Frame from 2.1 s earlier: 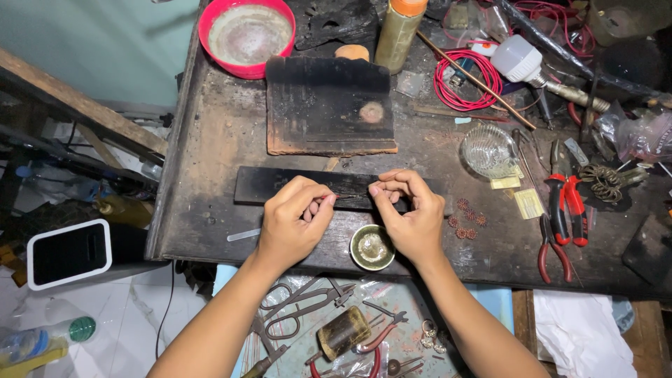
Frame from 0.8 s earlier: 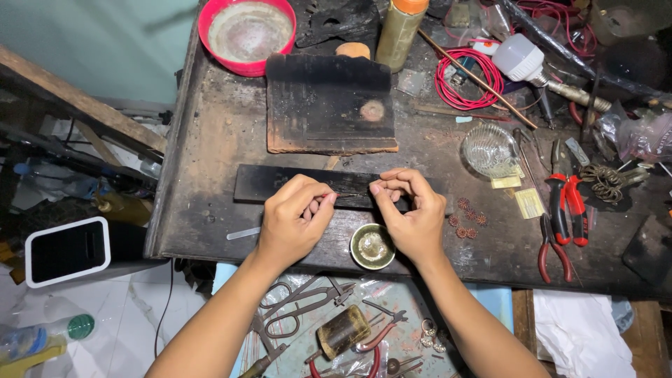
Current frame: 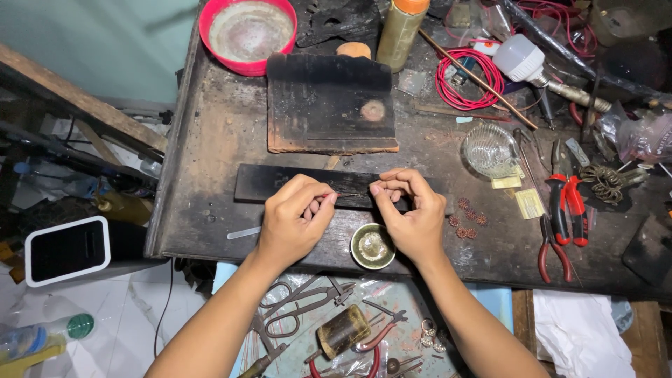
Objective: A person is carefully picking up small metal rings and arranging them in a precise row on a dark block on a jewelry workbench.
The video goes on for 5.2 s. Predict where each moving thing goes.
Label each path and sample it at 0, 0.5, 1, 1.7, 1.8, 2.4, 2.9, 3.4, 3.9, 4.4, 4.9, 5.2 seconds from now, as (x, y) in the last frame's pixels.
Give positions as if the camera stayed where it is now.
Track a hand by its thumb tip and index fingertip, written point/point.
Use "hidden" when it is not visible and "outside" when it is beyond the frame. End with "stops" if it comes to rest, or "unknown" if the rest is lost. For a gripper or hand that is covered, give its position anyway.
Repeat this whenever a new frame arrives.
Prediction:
thin metal pick: (348, 195) (347, 195) (347, 195) (347, 195) (347, 195) (345, 194) (367, 245) (369, 245) (370, 246) (368, 245) (370, 246) (366, 240)
left hand: (331, 194)/(332, 197) (331, 194)/(332, 197) (330, 194)/(332, 197) (331, 194)/(332, 197) (331, 194)/(332, 197) (328, 195)/(331, 198) (356, 239)/(358, 240) (360, 240)/(361, 242) (361, 241)/(362, 243) (358, 240)/(359, 241) (360, 241)/(361, 242) (356, 236)/(356, 238)
right hand: (374, 183)/(383, 182) (375, 183)/(383, 182) (375, 184)/(384, 181) (375, 183)/(383, 181) (375, 183)/(383, 181) (377, 183)/(386, 179) (415, 191)/(431, 179) (412, 196)/(429, 182) (409, 196)/(424, 184) (407, 197)/(419, 188) (404, 197)/(416, 188) (397, 196)/(409, 191)

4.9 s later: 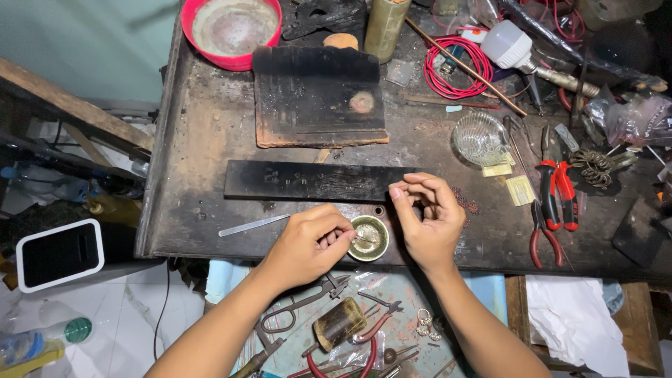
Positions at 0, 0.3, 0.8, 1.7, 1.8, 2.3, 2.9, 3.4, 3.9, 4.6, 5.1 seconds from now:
thin metal pick: (361, 237) (357, 232) (341, 186) stops
left hand: (351, 233)/(352, 235) (347, 228)/(347, 230) (324, 186)/(326, 188) stops
right hand: (394, 188)/(405, 178) (387, 187)/(399, 181) (377, 183)/(385, 182) stops

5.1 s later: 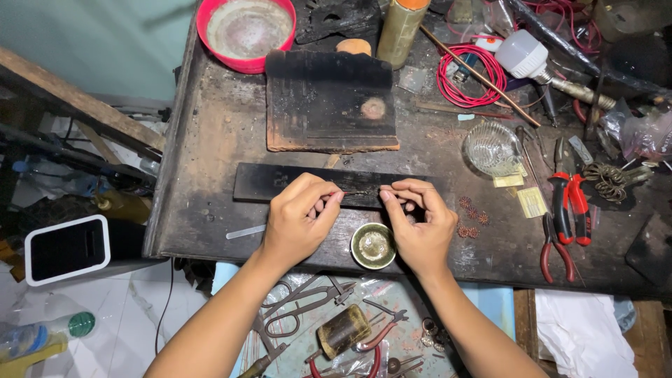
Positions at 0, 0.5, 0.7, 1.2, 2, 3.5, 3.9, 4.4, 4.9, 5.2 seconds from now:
thin metal pick: (353, 193) (349, 196) (358, 231) (368, 244) (370, 246) (356, 194) stops
left hand: (338, 195)/(339, 194) (333, 197)/(336, 200) (348, 227)/(348, 231) (357, 238)/(359, 239) (359, 241)/(361, 242) (344, 195)/(344, 196) stops

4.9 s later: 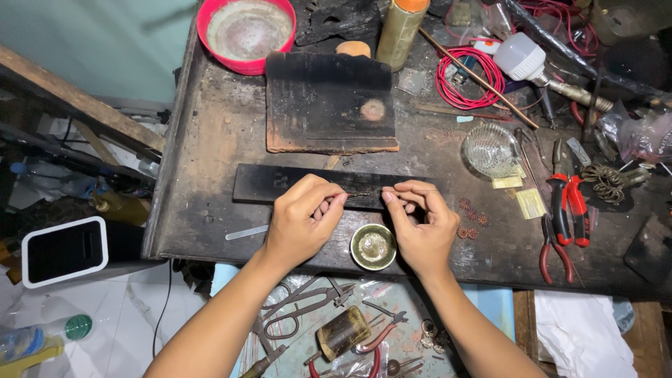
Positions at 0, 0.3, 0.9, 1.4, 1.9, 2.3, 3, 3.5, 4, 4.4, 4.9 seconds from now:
thin metal pick: (356, 194) (356, 194) (357, 195) (357, 195) (357, 195) (357, 195) (357, 194) (348, 210) (370, 249) stops
left hand: (343, 196)/(343, 197) (343, 197)/(343, 197) (342, 196)/(344, 197) (343, 196)/(343, 197) (343, 196)/(344, 197) (343, 196)/(343, 197) (342, 196)/(344, 197) (337, 210)/(339, 214) (359, 242)/(359, 247) stops

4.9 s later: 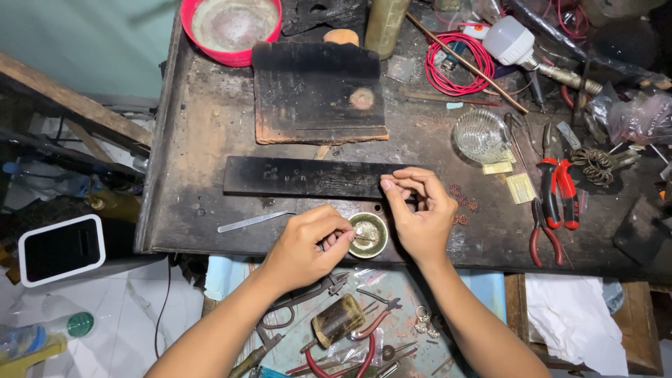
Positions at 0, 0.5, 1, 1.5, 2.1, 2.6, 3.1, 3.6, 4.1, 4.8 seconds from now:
thin metal pick: (361, 237) (351, 211) (350, 184) (349, 184) (349, 184) (349, 184) (349, 183) (348, 184) (348, 202) (362, 233)
left hand: (351, 231)/(352, 234) (337, 208)/(340, 213) (333, 185)/(335, 187) (335, 186)/(336, 187) (334, 185)/(336, 187) (334, 185)/(337, 186) (333, 184)/(336, 186) (333, 185)/(335, 186) (338, 203)/(338, 207) (350, 226)/(350, 228)

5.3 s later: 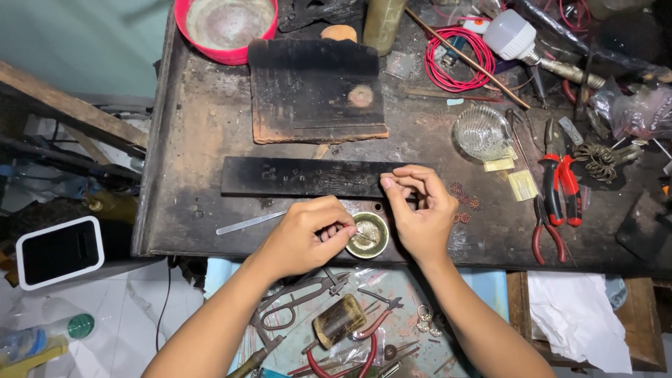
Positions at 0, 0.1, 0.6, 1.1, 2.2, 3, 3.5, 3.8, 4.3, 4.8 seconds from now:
thin metal pick: (362, 234) (359, 222) (353, 184) (354, 184) (353, 184) (348, 189) (361, 233) (362, 232) (362, 234) (355, 212)
left hand: (351, 228)/(353, 229) (348, 218)/(349, 220) (337, 186)/(340, 186) (339, 186)/(340, 186) (338, 185)/(340, 185) (335, 190)/(337, 194) (350, 226)/(351, 227) (351, 226)/(352, 227) (351, 229)/(353, 229) (342, 211)/(346, 214)

